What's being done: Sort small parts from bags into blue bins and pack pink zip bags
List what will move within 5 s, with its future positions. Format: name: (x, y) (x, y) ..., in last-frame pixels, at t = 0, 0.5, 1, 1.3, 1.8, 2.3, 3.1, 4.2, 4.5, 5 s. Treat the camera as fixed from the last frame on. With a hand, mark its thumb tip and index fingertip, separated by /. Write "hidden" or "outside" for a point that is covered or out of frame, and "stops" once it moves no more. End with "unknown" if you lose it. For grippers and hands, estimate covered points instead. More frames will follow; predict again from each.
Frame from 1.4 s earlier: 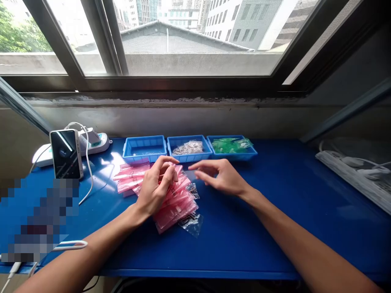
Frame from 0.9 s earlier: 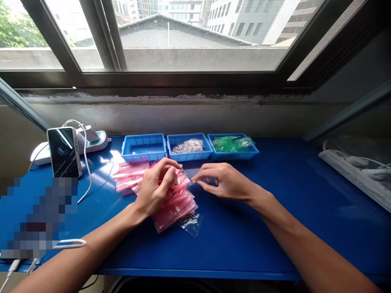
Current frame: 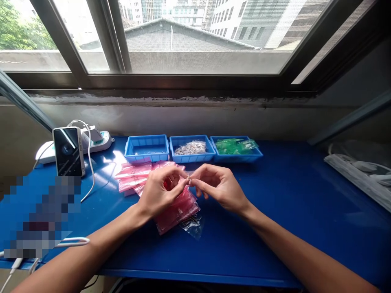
small clear bag of metal parts: hidden hidden hidden hidden hidden hidden hidden (193, 186) (196, 170) (189, 171)
left hand: (190, 179)/(188, 182) (189, 173)/(184, 182) (187, 174)/(185, 175) (182, 174)/(188, 173) (186, 176)/(184, 180) (187, 175)/(185, 182) (184, 175)/(184, 179) (179, 167)/(176, 185) (179, 167)/(179, 182) (187, 172)/(183, 177)
right hand: (187, 185)/(191, 182) (191, 176)/(192, 182) (192, 176)/(188, 178) (197, 176)/(189, 166) (197, 176)/(193, 181) (196, 176)/(194, 186) (193, 179)/(189, 178) (186, 183)/(190, 189) (195, 169)/(201, 174) (196, 175)/(199, 180)

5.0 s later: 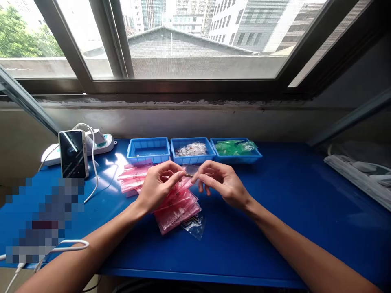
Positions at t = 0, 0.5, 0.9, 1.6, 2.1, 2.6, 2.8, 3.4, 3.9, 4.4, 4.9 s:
small clear bag of metal parts: (190, 172) (189, 172) (190, 172) (191, 173) (190, 174) (192, 171) (191, 174) (197, 149) hidden hidden hidden
left hand: (188, 172)/(184, 177) (187, 172)/(183, 177) (186, 174)/(186, 175) (182, 173)/(186, 172) (188, 172)/(184, 182) (182, 174)/(186, 172) (184, 174)/(184, 174) (176, 164)/(180, 167) (179, 166)/(182, 170) (180, 167)/(183, 175) (181, 169)/(183, 177)
right hand: (197, 175)/(200, 180) (192, 177)/(195, 182) (194, 175)/(191, 175) (199, 176)/(194, 176) (194, 177)/(192, 185) (201, 175)/(192, 167) (199, 175)/(193, 176) (203, 149)/(198, 151) (194, 181)/(187, 176) (194, 181)/(191, 177) (195, 179)/(199, 179)

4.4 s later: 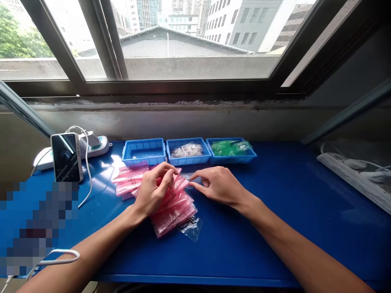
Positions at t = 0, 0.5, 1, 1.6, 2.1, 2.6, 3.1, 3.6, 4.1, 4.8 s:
left hand: (175, 169)/(178, 177) (175, 171)/(178, 179) (185, 179)/(184, 180) (181, 176)/(177, 179) (176, 177)/(180, 171) (180, 178)/(179, 178) (183, 176)/(177, 185) (176, 175)/(180, 171) (182, 176)/(177, 187) (171, 168)/(175, 172)
right hand: (189, 183)/(187, 178) (191, 180)/(194, 180) (183, 184)/(187, 184) (186, 179)/(186, 184) (192, 179)/(185, 170) (191, 179)/(186, 177) (188, 177)/(189, 187) (190, 179)/(183, 169) (184, 184)/(184, 193) (191, 195)/(195, 196)

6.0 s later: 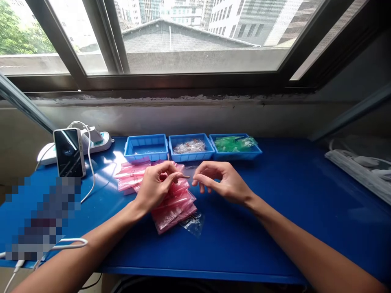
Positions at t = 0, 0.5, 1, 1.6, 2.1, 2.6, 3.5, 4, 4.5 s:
left hand: (182, 171)/(179, 180) (177, 168)/(171, 181) (182, 170)/(180, 173) (177, 172)/(187, 167) (185, 175)/(184, 180) (186, 173)/(184, 176) (179, 167)/(178, 180) (172, 162)/(176, 179) (178, 168)/(179, 182)
right hand: (192, 178)/(195, 182) (189, 178)/(191, 185) (193, 173)/(187, 174) (199, 175)/(190, 168) (194, 174)/(195, 183) (193, 173)/(188, 173) (191, 166)/(190, 176) (195, 173)/(199, 178) (196, 220)/(207, 223)

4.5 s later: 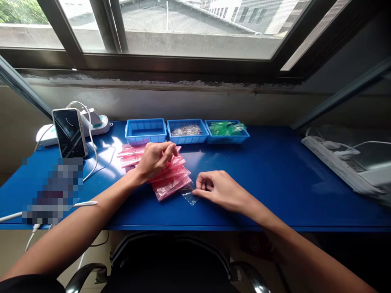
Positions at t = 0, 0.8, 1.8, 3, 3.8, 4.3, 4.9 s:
small clear bag of metal parts: (191, 195) (185, 142) (184, 148) (184, 147) (185, 150) (188, 127) hidden
left hand: (176, 144)/(176, 159) (188, 145)/(182, 151) (176, 150)/(184, 147) (182, 150)/(182, 153) (179, 149)/(175, 161) (170, 136)/(171, 150) (173, 140)/(173, 154)
right hand: (190, 190)/(199, 192) (187, 143)/(190, 149) (190, 154)/(186, 144) (189, 151)/(186, 155) (187, 154)/(188, 162) (195, 130)/(190, 133) (179, 160)/(183, 164)

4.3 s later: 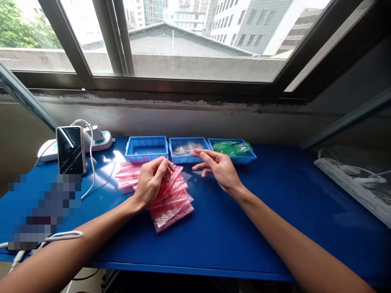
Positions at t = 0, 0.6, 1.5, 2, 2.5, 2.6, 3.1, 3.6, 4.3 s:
left hand: (172, 160)/(173, 173) (175, 163)/(175, 178) (184, 173)/(181, 181) (185, 175)/(183, 181) (184, 173)/(182, 175) (184, 172)/(183, 174) (179, 173)/(185, 166) (184, 175)/(183, 179) (183, 173)/(182, 177)
right hand: (199, 152)/(194, 154) (181, 182)/(185, 186) (194, 174)/(194, 178) (196, 173)/(196, 179) (191, 178)/(189, 181) (191, 177)/(188, 179) (196, 177)/(189, 165) (195, 176)/(189, 179) (193, 176)/(187, 174)

